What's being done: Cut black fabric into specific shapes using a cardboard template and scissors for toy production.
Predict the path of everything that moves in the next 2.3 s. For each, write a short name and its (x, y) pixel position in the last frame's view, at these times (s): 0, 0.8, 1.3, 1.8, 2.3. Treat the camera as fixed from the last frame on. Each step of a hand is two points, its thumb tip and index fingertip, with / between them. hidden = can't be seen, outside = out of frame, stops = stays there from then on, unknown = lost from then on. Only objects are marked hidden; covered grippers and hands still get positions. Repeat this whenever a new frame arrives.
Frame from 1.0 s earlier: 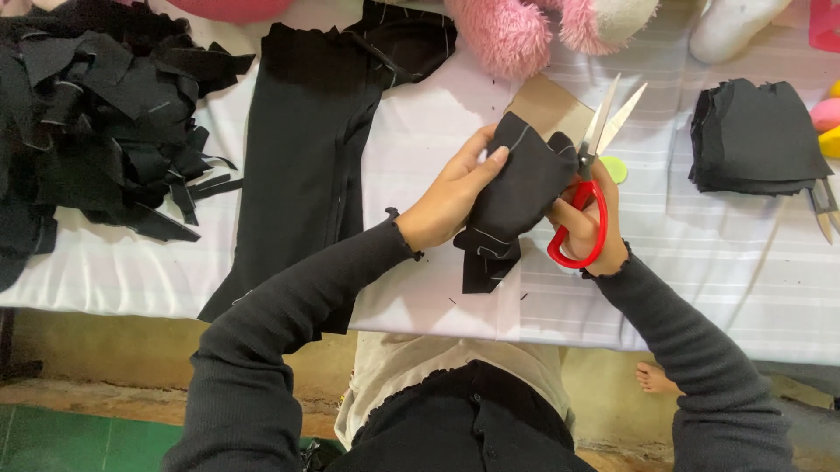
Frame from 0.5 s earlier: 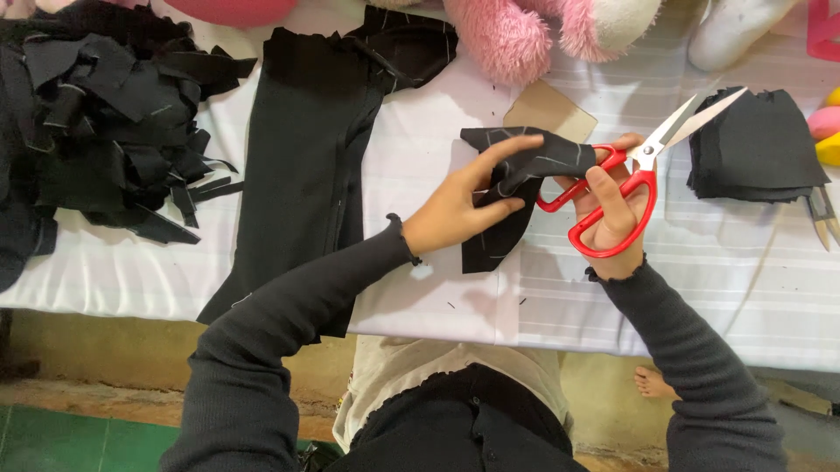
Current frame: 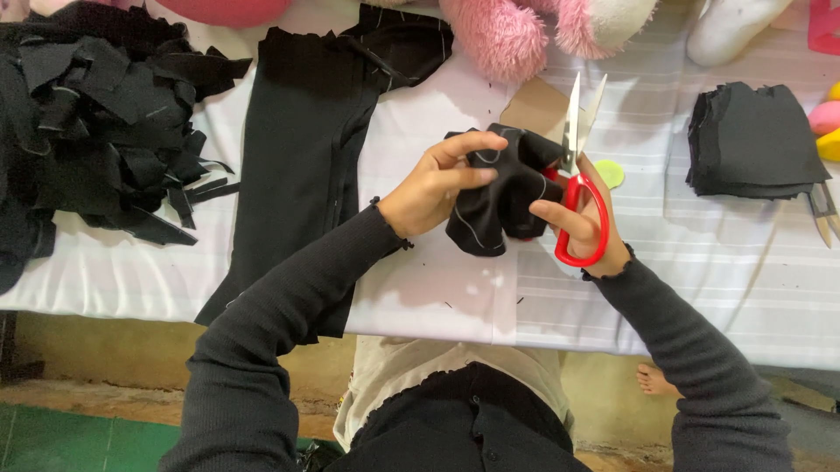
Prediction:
chalk-marked black fabric piece: (503, 187) (506, 196) (503, 190) (500, 187) (470, 139)
red-handled scissors: (575, 174) (589, 168) (588, 167) (581, 169) (544, 191)
left hand: (488, 175)/(501, 142) (516, 196)/(535, 174) (520, 200)/(535, 182) (512, 199)/(530, 193) (494, 149)/(486, 94)
right hand: (529, 202)/(545, 145) (552, 203)/(564, 163) (552, 201)/(566, 164) (550, 196)/(556, 163) (546, 212)/(515, 186)

